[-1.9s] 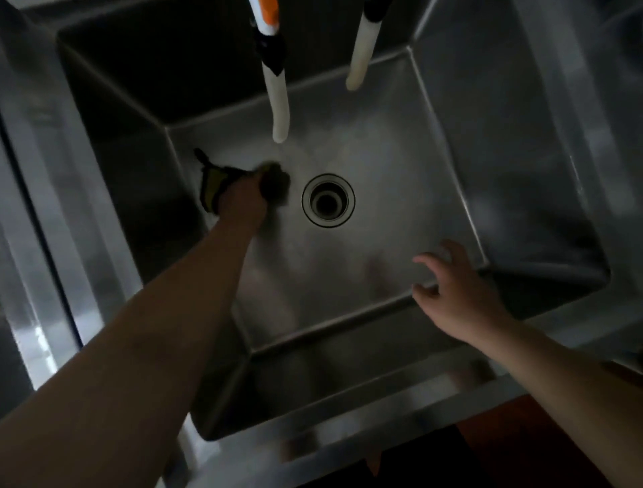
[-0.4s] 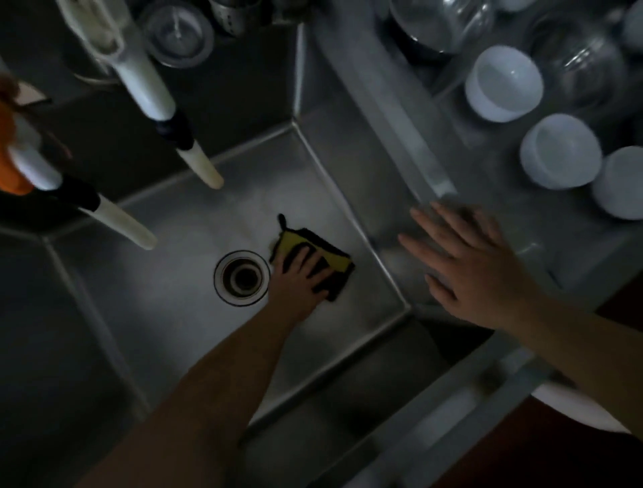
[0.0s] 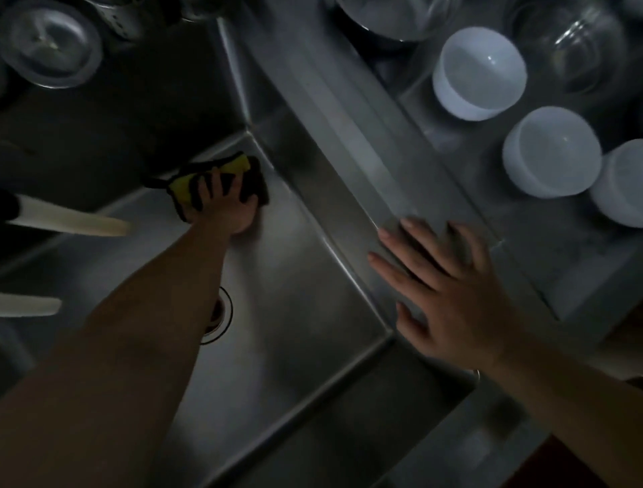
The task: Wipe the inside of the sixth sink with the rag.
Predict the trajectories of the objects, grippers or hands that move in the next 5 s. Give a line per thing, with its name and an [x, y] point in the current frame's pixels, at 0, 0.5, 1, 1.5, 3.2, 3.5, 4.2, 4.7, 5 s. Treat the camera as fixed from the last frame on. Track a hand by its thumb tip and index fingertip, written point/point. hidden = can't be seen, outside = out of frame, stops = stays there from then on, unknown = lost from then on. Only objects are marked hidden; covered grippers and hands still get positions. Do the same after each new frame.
dark gray and yellow rag: [216, 184] [279, 254] [233, 187] [366, 276] hidden [256, 482] [331, 454] outside outside
left hand: [256, 197]/[237, 175] [304, 293]/[304, 254] [255, 168]/[249, 167] [359, 285]/[362, 268] unknown
right hand: [399, 298]/[378, 244] [403, 298]/[382, 240] [400, 302]/[381, 243] [399, 296]/[377, 236] [411, 368]/[474, 332] [410, 365]/[472, 331] [420, 368]/[468, 330] outside/[397, 417] outside

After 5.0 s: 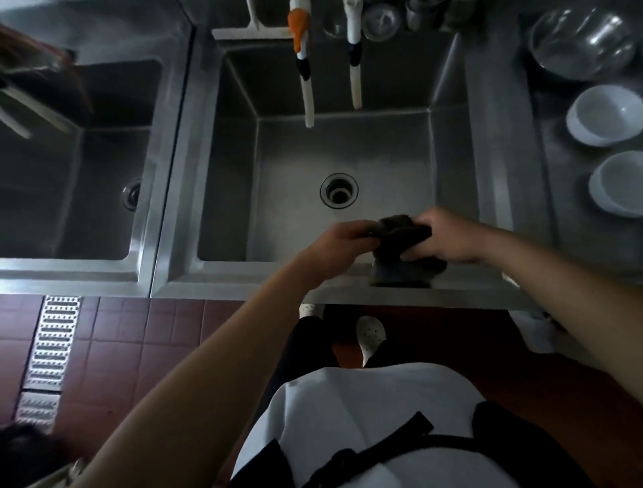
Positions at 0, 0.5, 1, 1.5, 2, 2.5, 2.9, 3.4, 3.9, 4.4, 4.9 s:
dark gray and yellow rag: [402, 244] [403, 254] [308, 267] [267, 256] [391, 265] [263, 270] [259, 266] [430, 269] [494, 259] [481, 115] [474, 83]
left hand: [374, 243]/[385, 232] [199, 242]/[178, 220] [189, 239]/[182, 216] [189, 240]/[184, 216] [208, 287]/[182, 269] [183, 322]/[164, 283] [189, 267]/[181, 231] [310, 279]/[315, 243] [330, 262]/[320, 232] [343, 275]/[335, 256] [344, 262]/[327, 240]
right hand: [402, 261]/[404, 247] [384, 262]/[398, 262] [280, 251]/[282, 262] [253, 262]/[257, 269] [378, 275]/[378, 258] [242, 274]/[263, 256] [239, 278]/[254, 252] [405, 296]/[409, 267] [451, 280]/[484, 246] [458, 152]/[457, 111] [463, 108]/[454, 77]

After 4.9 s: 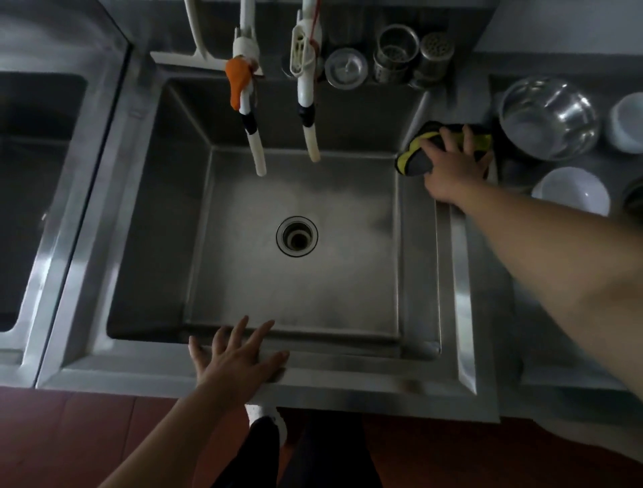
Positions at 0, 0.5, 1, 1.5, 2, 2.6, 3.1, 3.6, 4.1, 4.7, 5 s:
dark gray and yellow rag: [442, 149] [431, 349] [186, 371] [124, 157] [102, 99] [40, 324] outside [165, 278] [212, 252] [202, 240] [203, 239]
left hand: [284, 355]/[271, 314] [233, 364]/[229, 320] [52, 415]/[19, 365] [5, 336]/outside [16, 331]/outside outside outside [106, 287]/[141, 217] [219, 265]/[223, 217] [209, 190]/[220, 180] [198, 205]/[195, 192]
right hand: [429, 174]/[422, 139] [410, 355]/[416, 330] [184, 377]/[199, 357] [111, 156]/[144, 150] [86, 127]/[94, 96] [23, 352]/[26, 326] outside [212, 275]/[205, 255] [227, 222]/[218, 234] [180, 249]/[173, 248] [196, 274]/[200, 251]

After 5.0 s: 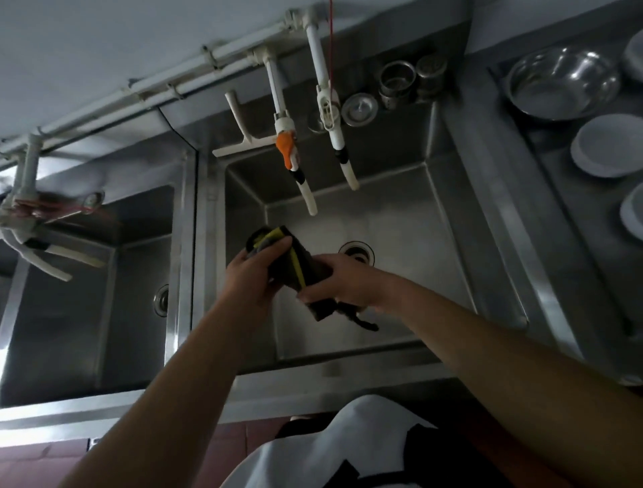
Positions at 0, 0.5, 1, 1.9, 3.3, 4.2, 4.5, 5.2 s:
dark gray and yellow rag: [294, 269] [337, 321] [324, 327] [532, 372] hidden hidden hidden hidden
left hand: [288, 243]/[278, 238] [296, 318]/[302, 292] [290, 319]/[290, 284] [485, 383]/[499, 356] [0, 480]/outside outside outside outside
right hand: [297, 296]/[294, 279] [362, 327]/[350, 302] [370, 315]/[356, 283] [566, 353]/[576, 334] [84, 424]/[92, 378] outside outside outside

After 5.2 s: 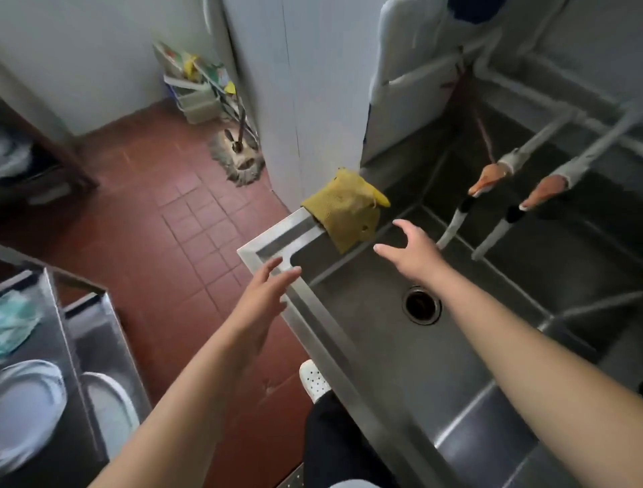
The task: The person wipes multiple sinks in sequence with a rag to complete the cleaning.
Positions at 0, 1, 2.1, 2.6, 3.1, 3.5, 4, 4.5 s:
worn yellow cloth with yellow rubber gloves: [347, 207] [333, 201] outside hidden hidden hidden hidden hidden
left hand: [302, 266]/[291, 253] [319, 203]/[311, 188] outside unknown
right hand: [373, 243]/[391, 220] [343, 204]/[348, 194] unknown

